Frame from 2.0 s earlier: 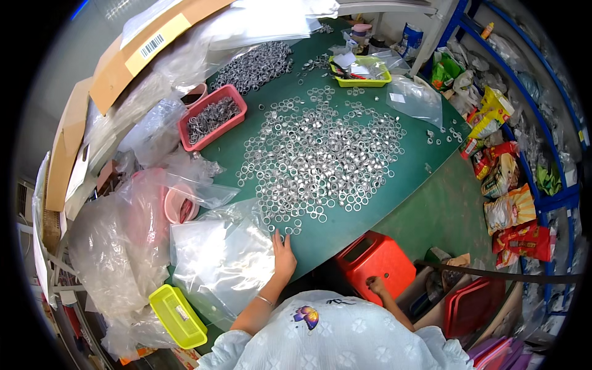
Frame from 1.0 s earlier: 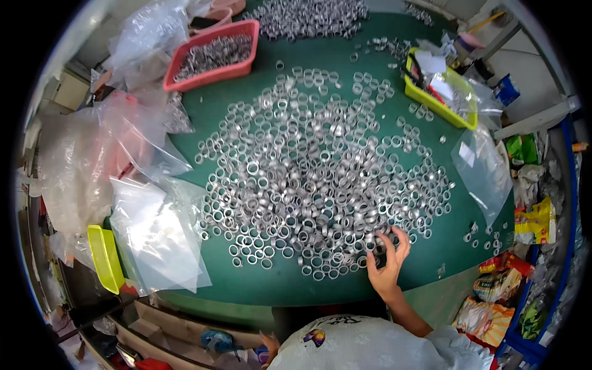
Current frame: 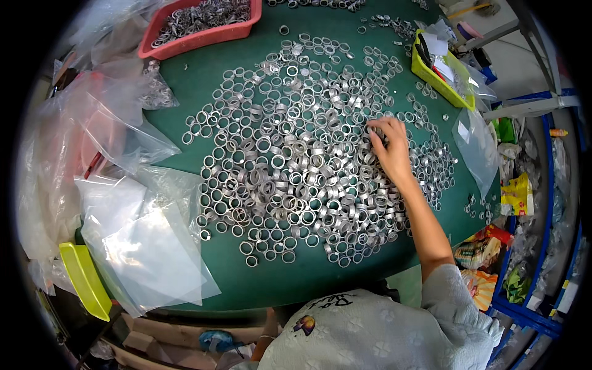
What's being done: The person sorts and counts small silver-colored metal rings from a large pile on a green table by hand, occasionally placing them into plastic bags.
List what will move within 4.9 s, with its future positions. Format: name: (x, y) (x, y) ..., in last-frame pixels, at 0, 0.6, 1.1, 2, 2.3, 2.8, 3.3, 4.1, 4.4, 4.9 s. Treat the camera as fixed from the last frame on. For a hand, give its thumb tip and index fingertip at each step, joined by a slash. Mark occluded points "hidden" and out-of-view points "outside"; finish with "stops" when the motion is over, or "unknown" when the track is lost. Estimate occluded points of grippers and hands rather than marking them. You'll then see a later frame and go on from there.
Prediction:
silver metal ring: (375, 132) (351, 226) (327, 302) (282, 244) hidden hidden hidden hidden hidden hidden
silver metal ring: hidden hidden hidden hidden hidden hidden hidden (373, 288) (329, 274) (319, 283)
left hand: (274, 313)/(275, 311) (262, 277)/(264, 279) (323, 298)/(333, 283) (287, 249)/(281, 241) (298, 255)/(299, 244) (290, 250)/(293, 242) (323, 251)/(323, 239) (363, 282)/(363, 270) (324, 268)/(325, 265) (331, 272)/(326, 261)
right hand: (373, 135)/(372, 125) (361, 226)/(353, 218) (334, 302)/(330, 298) (378, 194)/(383, 182) (391, 202)/(394, 192) (336, 266)/(333, 249) (356, 217)/(361, 208) (376, 272)/(361, 269) (359, 225)/(355, 218) (363, 261)/(361, 256)

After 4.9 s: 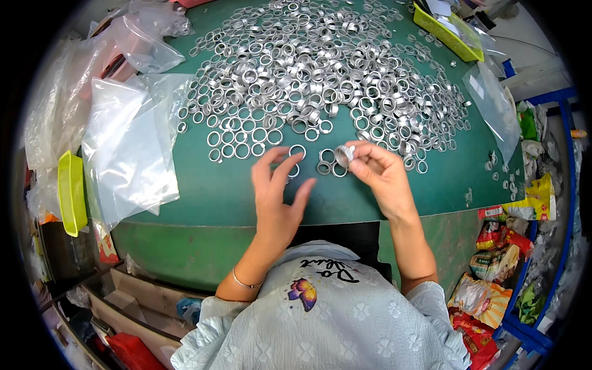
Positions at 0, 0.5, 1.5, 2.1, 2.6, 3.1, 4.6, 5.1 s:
silver metal ring: (344, 155) (347, 183) (324, 184) (324, 183) (120, 279) hidden hidden hidden
left hand: (309, 183)/(300, 156) (345, 201)/(352, 169) (324, 193)/(328, 167) (328, 194)/(329, 169) (133, 285)/(113, 276) unknown
right hand: (350, 166)/(348, 158) (347, 190)/(344, 188) (387, 179)/(375, 183) (358, 171)/(358, 155) (314, 207)/(306, 200) (294, 192)/(289, 182) unknown

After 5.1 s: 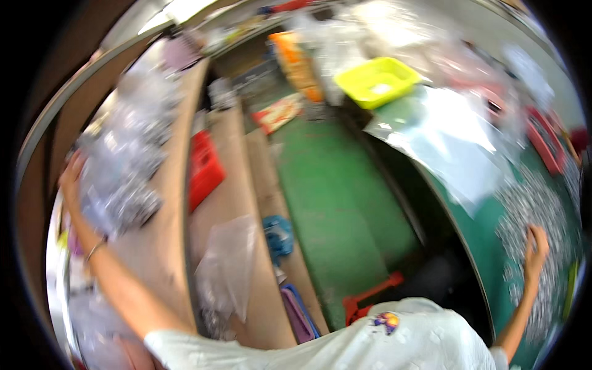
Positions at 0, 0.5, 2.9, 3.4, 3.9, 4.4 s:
left hand: (64, 172)/(67, 165) (84, 146)/(84, 146) (199, 38)/(180, 44) (493, 280)/(509, 272) (495, 256)/(504, 251) (490, 300)/(498, 301)
right hand: (527, 231)/(527, 225) (526, 238)/(527, 235) (516, 277)/(518, 274) (510, 309)/(524, 310) (501, 285)/(511, 276) (513, 295)/(528, 288)

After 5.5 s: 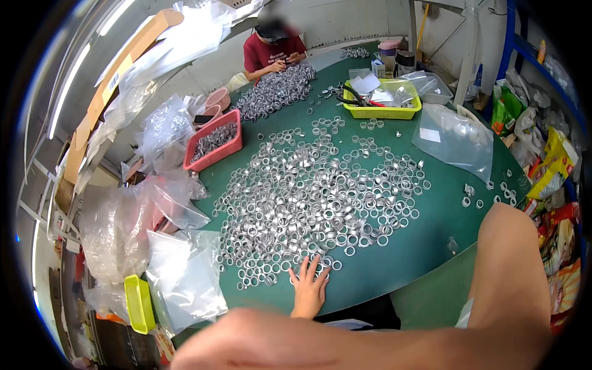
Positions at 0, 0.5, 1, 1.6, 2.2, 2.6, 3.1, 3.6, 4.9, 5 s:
silver metal ring: hidden hidden hidden hidden hidden hidden (324, 215) (307, 242) (303, 256) (305, 256)
left hand: (329, 278)/(332, 267) (330, 279)/(332, 267) (334, 276)/(335, 265) (333, 277)/(333, 265) (328, 255)/(324, 241) (322, 261)/(318, 246) (310, 255)/(308, 240) (305, 251)/(306, 239) (305, 253)/(312, 245) (307, 254)/(313, 246)

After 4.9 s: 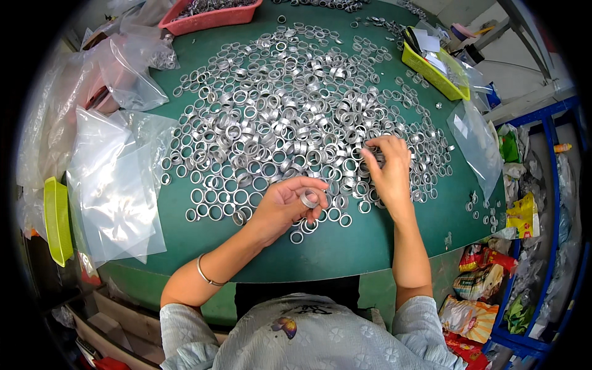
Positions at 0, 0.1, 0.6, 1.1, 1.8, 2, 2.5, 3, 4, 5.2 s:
silver metal ring: hidden hidden hidden (329, 171) (325, 187) (338, 169) hidden hidden hidden hidden
silver metal ring: hidden hidden hidden hidden hidden hidden hidden (329, 169) (315, 190) (343, 156)
silver metal ring: hidden hidden hidden hidden hidden hidden hidden (338, 181) (343, 197) hidden
left hand: (316, 196)/(327, 188) (317, 198)/(327, 188) (320, 207)/(329, 188) (318, 200)/(315, 171) (312, 201)/(317, 190) (316, 197)/(319, 187) (315, 192)/(315, 178) (309, 191)/(310, 171) (301, 188)/(310, 177) (311, 203)/(327, 191)
right hand: (365, 152)/(371, 146) (361, 156)/(367, 149) (339, 157)/(342, 146) (337, 169)/(338, 165) (317, 198)/(325, 194) (335, 178)/(340, 179) (331, 148)/(334, 133) (342, 159)/(318, 157) (319, 197)/(312, 178) (344, 162)/(345, 145)

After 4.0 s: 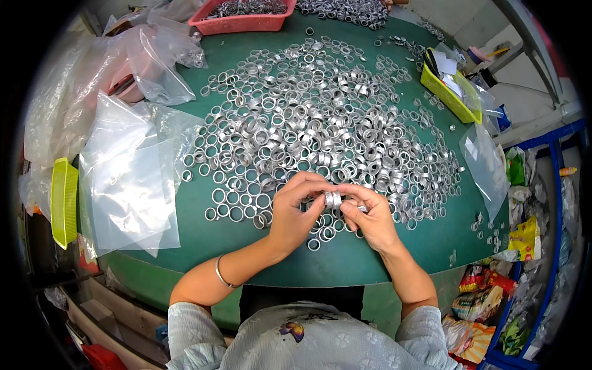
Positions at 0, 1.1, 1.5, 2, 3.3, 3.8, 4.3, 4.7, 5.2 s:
silver metal ring: (328, 200) (326, 211) (336, 219) (336, 197) (331, 204) (331, 194) (335, 194) (340, 195) (346, 197)
silver metal ring: (337, 200) (364, 170) hidden hidden hidden hidden hidden hidden hidden
silver metal ring: hidden hidden hidden (357, 179) hidden hidden hidden (368, 211) (372, 212)
left hand: (323, 198)/(333, 187) (330, 213)/(346, 202) (339, 223)/(354, 206) (337, 209)/(338, 181) (328, 208)/(329, 185) (324, 203)/(328, 188) (325, 206)/(327, 193) (332, 208)/(333, 193) (335, 208)/(339, 194)
right hand: (339, 207)/(334, 188) (365, 176)/(366, 160) (350, 179)/(351, 172) (360, 175)/(358, 175) (334, 215)/(335, 198) (337, 205)/(338, 195) (340, 203)/(340, 193) (345, 201)/(347, 189) (349, 202)/(346, 185)

